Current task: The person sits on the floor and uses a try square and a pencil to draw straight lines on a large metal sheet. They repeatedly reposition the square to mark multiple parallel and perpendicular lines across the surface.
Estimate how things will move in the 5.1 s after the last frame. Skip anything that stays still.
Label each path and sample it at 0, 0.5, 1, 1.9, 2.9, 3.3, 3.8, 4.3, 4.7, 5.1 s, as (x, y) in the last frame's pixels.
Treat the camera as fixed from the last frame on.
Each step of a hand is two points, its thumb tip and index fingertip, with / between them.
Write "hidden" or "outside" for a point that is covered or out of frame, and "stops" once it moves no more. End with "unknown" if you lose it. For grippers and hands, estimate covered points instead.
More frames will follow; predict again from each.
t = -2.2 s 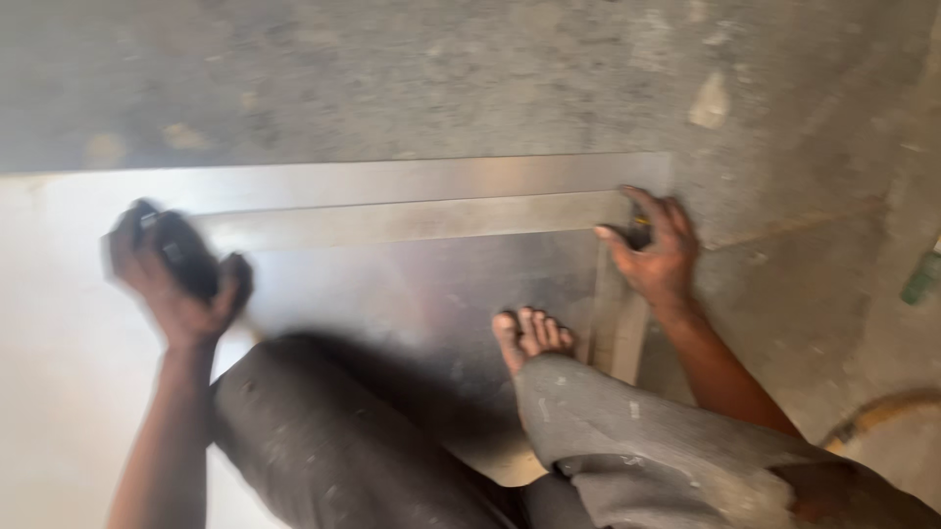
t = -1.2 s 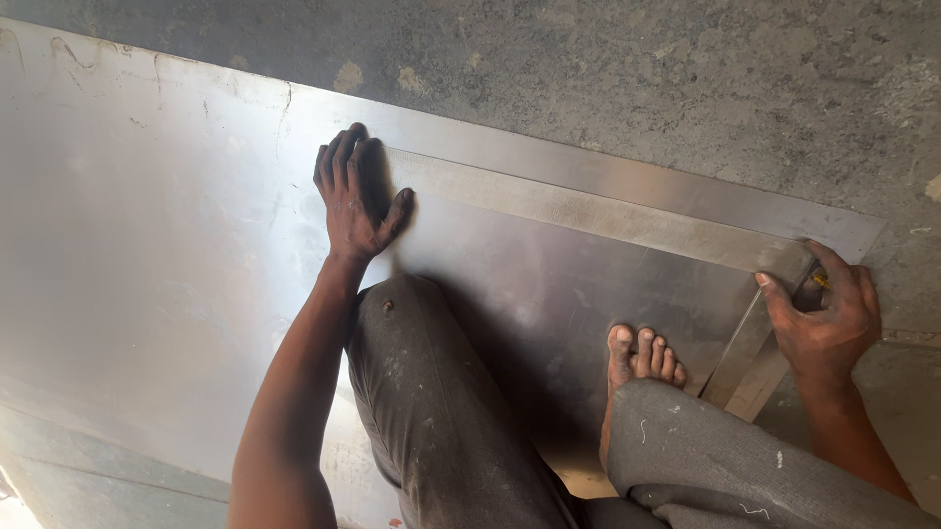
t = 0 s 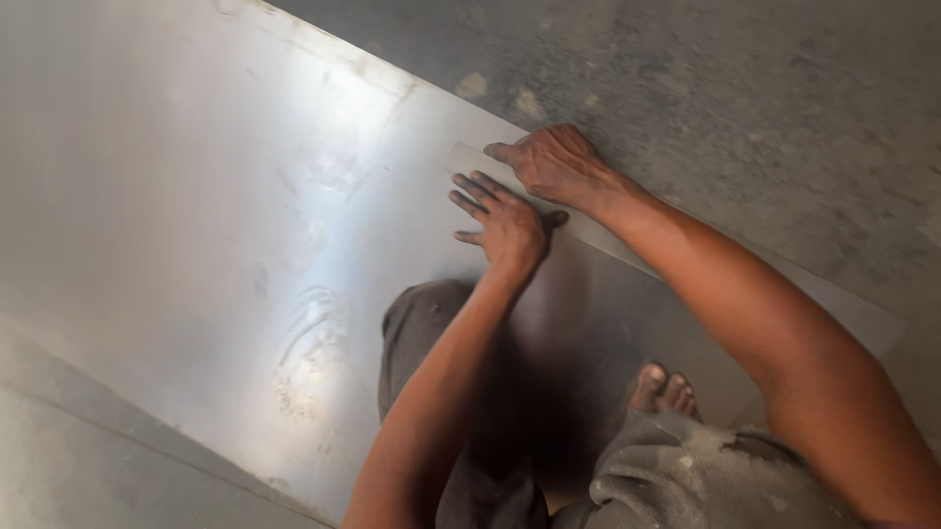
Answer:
steel L-shaped try square: (612, 244) (657, 250) (674, 243) (688, 242) (687, 243) (682, 243) (681, 243) (674, 237) (640, 236) (610, 221)
small yellow marking pencil: (706, 227) (849, 299) (853, 329) (869, 335) (858, 336) (859, 337) (865, 335) (864, 329) (633, 154) (704, 250)
left hand: (567, 220)/(472, 183) (560, 218)/(463, 170) (552, 191)/(475, 146) (561, 165)/(472, 149) (573, 165)/(485, 151) (571, 166)/(483, 151) (562, 167)/(473, 151) (577, 199)/(480, 150) (583, 202)/(485, 155) (594, 200)/(498, 160)
right hand: (533, 165)/(501, 154) (833, 315)/(844, 291) (788, 328)/(858, 318) (801, 327)/(870, 310) (796, 334)/(858, 325) (795, 336)/(856, 328) (803, 326)/(872, 311) (803, 324)/(863, 311) (653, 175)/(646, 155) (501, 134)/(478, 114)

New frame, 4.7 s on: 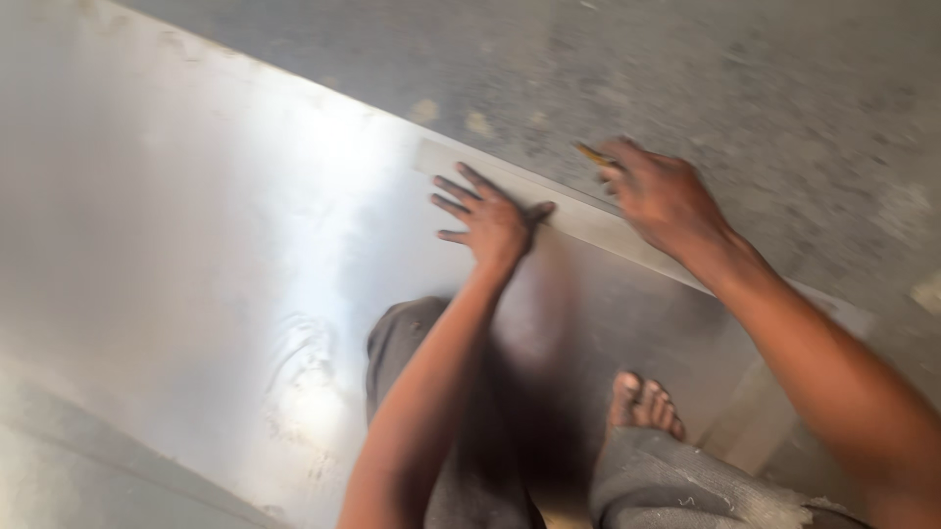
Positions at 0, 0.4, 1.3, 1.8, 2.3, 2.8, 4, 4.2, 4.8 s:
steel L-shaped try square: (617, 237) (585, 224) (677, 243) (690, 270) (677, 247) (690, 276) (701, 256) (695, 253) (685, 249)
small yellow marking pencil: (594, 154) (682, 246) (848, 419) (865, 421) (883, 424) hidden (778, 336) (710, 294) (697, 280)
left hand: (556, 206)/(451, 169) (567, 203)/(465, 172) (573, 241)/(558, 180) (550, 249)/(557, 212) (566, 245)/(557, 198) (554, 246)/(560, 200) (576, 229)/(581, 194) (571, 225)/(573, 188) (570, 227)/(572, 190)
right hand: (616, 174)/(608, 154) (465, 146)/(440, 128) (843, 423)/(855, 393) (841, 475)/(838, 460) (891, 432)/(894, 412) (829, 391)/(844, 371) (766, 338)/(774, 323) (706, 302)/(716, 286) (695, 288)/(698, 278)

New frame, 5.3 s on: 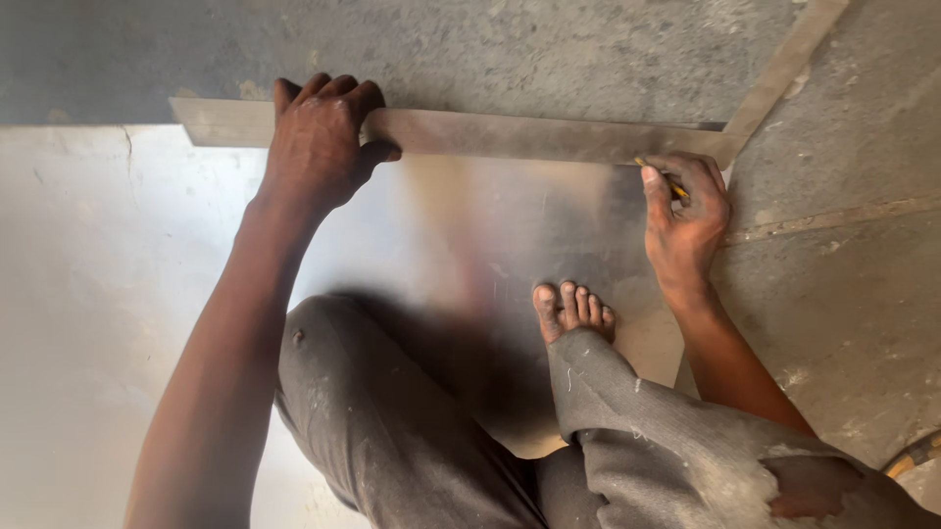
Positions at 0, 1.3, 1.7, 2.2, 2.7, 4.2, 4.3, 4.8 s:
steel L-shaped try square: (507, 137) (511, 156) (509, 154) (502, 150) stops
small yellow marking pencil: (669, 182) (527, 187) (527, 186) (526, 183) hidden (488, 184) stops
left hand: (389, 157)/(372, 115) (385, 182)/(370, 133) (389, 180)/(374, 129) (381, 180)/(368, 130) stops
right hand: (645, 170)/(647, 160) (527, 196)/(527, 180) (535, 208)/(534, 200) (524, 191)/(524, 180) (524, 252)/(524, 243) (484, 191)/(487, 178) (484, 187)/(486, 179) (481, 200)/(483, 186)

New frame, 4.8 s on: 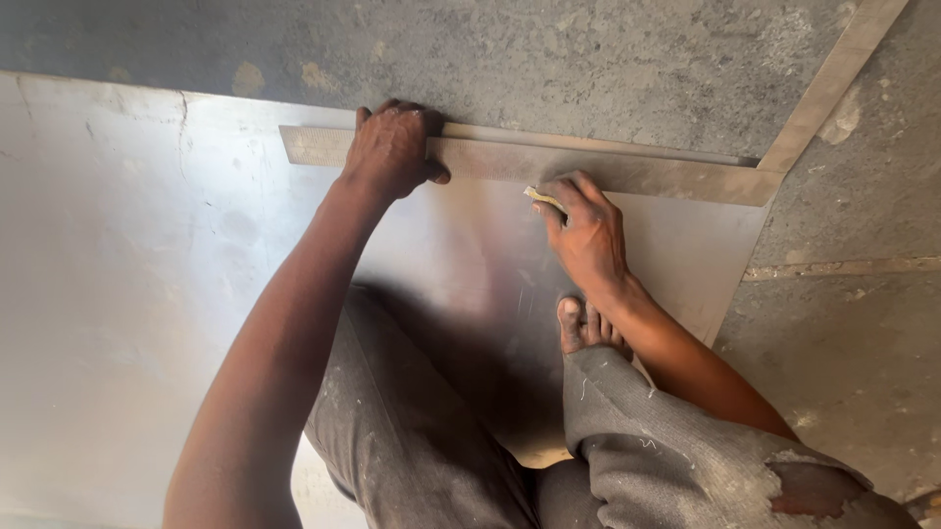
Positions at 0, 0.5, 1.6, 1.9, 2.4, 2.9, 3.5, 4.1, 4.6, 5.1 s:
small yellow marking pencil: (544, 197) (543, 217) (533, 214) (532, 196) (531, 213) (526, 194) (526, 273) (519, 250) (493, 198) (504, 264)
right hand: (537, 210)/(542, 197) (542, 246)/(541, 247) (527, 227)/(529, 212) (528, 206)/(532, 192) (523, 237)/(527, 223) (524, 204)/(528, 191) (519, 260)/(522, 250) (513, 256)/(515, 249) (489, 206)/(491, 190) (499, 277)/(502, 268)

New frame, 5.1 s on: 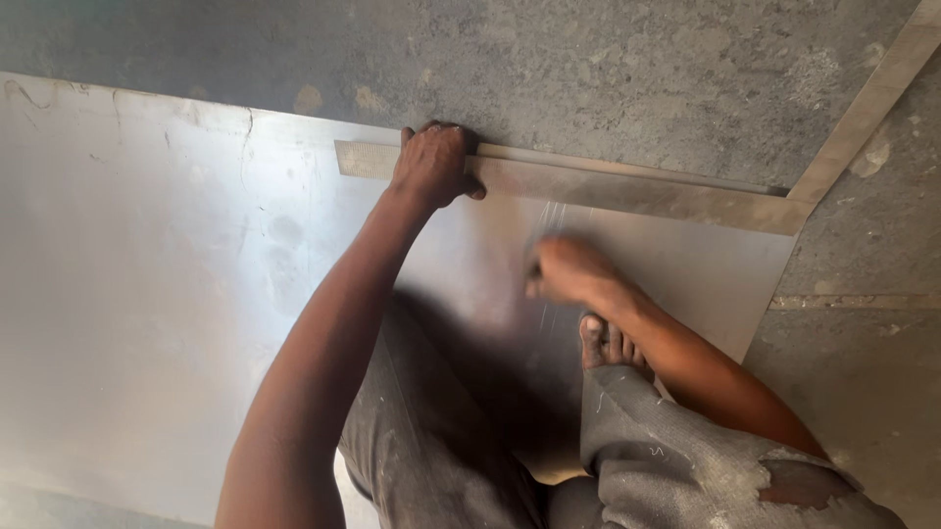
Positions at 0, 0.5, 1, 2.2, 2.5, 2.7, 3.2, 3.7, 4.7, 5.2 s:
steel L-shaped try square: (595, 190) (603, 176) (595, 181) (265, 182) (267, 155) (276, 146) (298, 148) (337, 154) stops
small yellow marking pencil: (532, 269) (539, 203) (526, 196) (428, 193) (405, 193) (414, 198) (423, 214) (404, 201) (320, 173) (321, 200)
left hand: (477, 189)/(471, 149) (477, 188)/(475, 147) (476, 189)/(474, 147) (161, 229)/(137, 202) (168, 192)/(161, 152) (171, 173)/(166, 131) (193, 163)/(193, 122) (215, 163)/(219, 133) (224, 164)/(224, 128) (228, 165)/(228, 130)
right hand: (527, 281)/(530, 272) (533, 218)/(536, 204) (529, 206)/(533, 196) (418, 72)/(419, 52) (392, 197)/(419, 143) (402, 203)/(433, 150) (409, 217)/(442, 167) (400, 206)/(400, 189) (325, 180)/(326, 176) (321, 218)/(321, 208)

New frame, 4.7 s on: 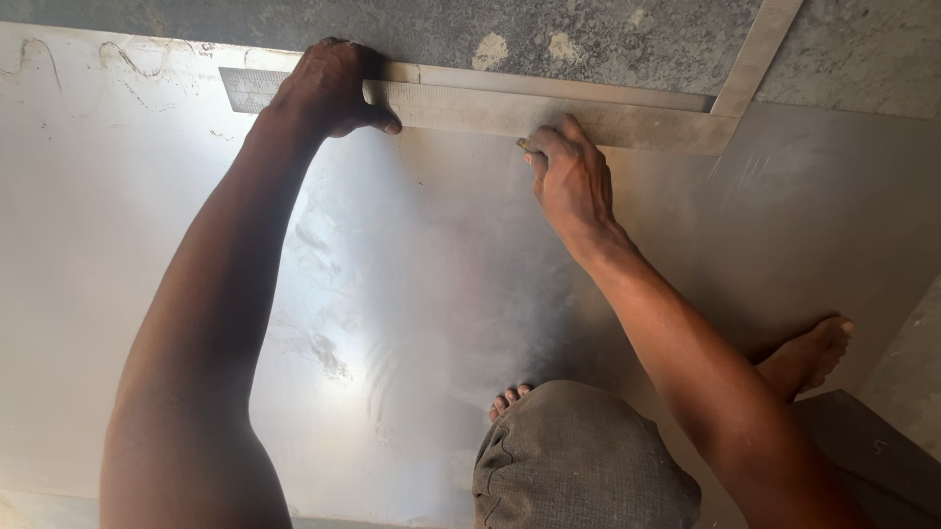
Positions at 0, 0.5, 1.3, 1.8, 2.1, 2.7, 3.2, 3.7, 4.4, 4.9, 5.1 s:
steel L-shaped try square: (515, 115) (522, 113) (506, 86) (664, 228) (714, 277) (756, 275) (769, 279) (771, 277) (772, 272) (778, 270) (784, 274)
small yellow marking pencil: (525, 145) (527, 180) hidden hidden hidden (785, 338) (791, 310) (765, 304) (770, 299) (761, 290) hidden
left hand: (393, 131)/(388, 84) (395, 131)/(391, 86) (356, 122)/(341, 79) (537, 264)/(516, 229) (621, 281)/(621, 238) (663, 284)/(667, 252) (668, 280)/(666, 247) (669, 279)/(666, 245) (669, 272)/(668, 237) stops
right hand: (531, 154)/(533, 149) (526, 201)/(528, 189) (516, 291)/(522, 275) (675, 306)/(677, 299) (819, 398)/(811, 377) (777, 341)/(788, 330) (784, 314)/(797, 305) (767, 320)/(765, 318) (764, 305)/(775, 295) (766, 299)/(767, 292) (733, 345)/(736, 336)

